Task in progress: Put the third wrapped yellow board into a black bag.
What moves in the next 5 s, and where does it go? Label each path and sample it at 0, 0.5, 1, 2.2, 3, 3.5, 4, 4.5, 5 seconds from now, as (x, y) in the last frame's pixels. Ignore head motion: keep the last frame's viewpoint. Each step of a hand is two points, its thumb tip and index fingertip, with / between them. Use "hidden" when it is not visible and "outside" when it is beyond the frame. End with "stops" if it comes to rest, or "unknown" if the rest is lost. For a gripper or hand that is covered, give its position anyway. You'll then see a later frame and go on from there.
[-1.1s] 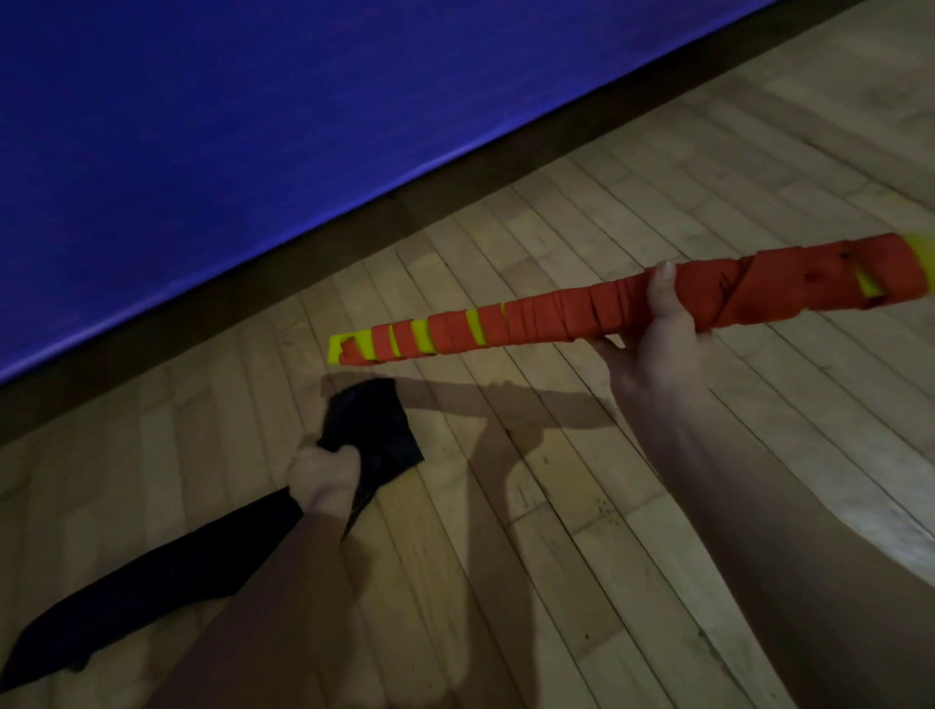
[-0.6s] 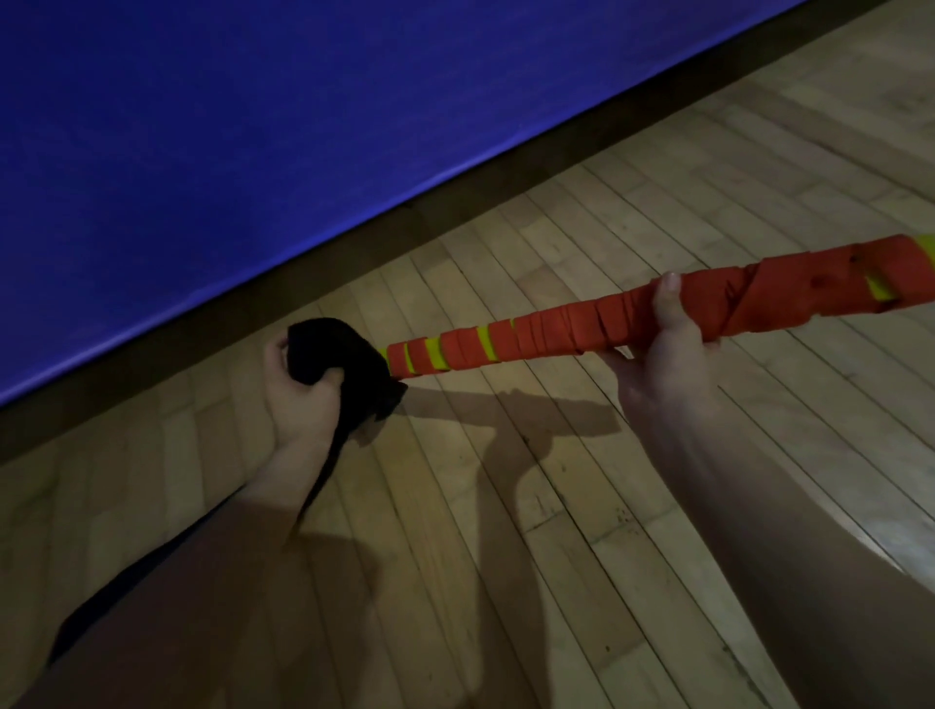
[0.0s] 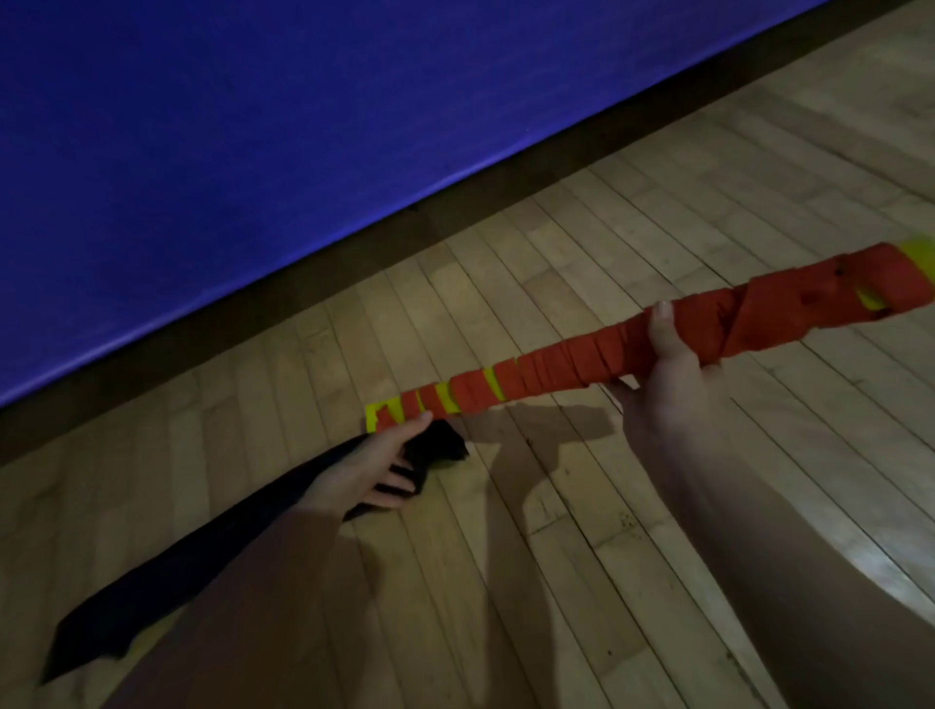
yellow board wrapped in red strap: (636, 345) (658, 356) (638, 353) (676, 331) (667, 339) (671, 321) (564, 246) (464, 39) hidden
long black fabric bag: (234, 537) (276, 530) (279, 529) (237, 534) (232, 533) (381, 450) (496, 418) (364, 365) hidden
left hand: (428, 411)/(418, 447) (520, 488)/(471, 469) (515, 494)/(478, 479) (323, 406)/(326, 411) (373, 363)/(372, 386) (570, 287)/(571, 360) (496, 139)/(521, 221) outside unknown
right hand: (649, 305)/(666, 318) (681, 314)/(699, 327) (645, 316)/(651, 319) (703, 286)/(699, 295) (689, 292)/(675, 301) (586, 319)/(565, 323) (493, 348)/(478, 352) (318, 225)/(411, 272) unknown

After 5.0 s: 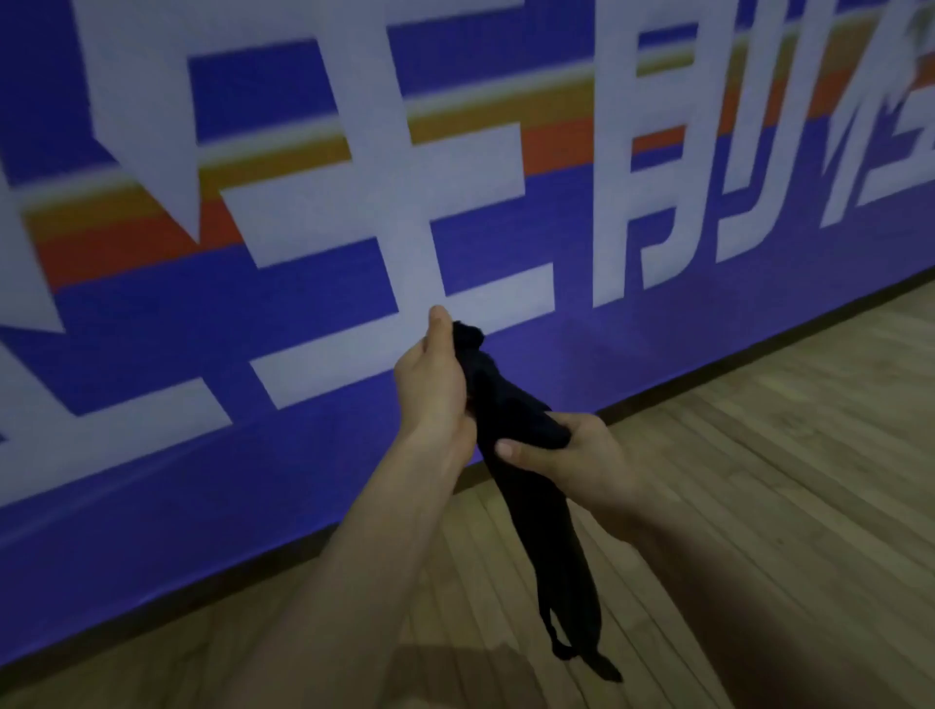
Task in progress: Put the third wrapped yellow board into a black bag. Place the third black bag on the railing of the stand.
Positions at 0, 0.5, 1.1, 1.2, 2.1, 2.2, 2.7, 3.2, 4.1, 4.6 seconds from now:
long black fabric bag: (538, 504) (498, 371) hidden hidden hidden hidden hidden outside outside outside
left hand: (442, 308)/(471, 334) (521, 103)/outside unknown
right hand: (495, 451)/(507, 450) (587, 123)/(614, 114) unknown

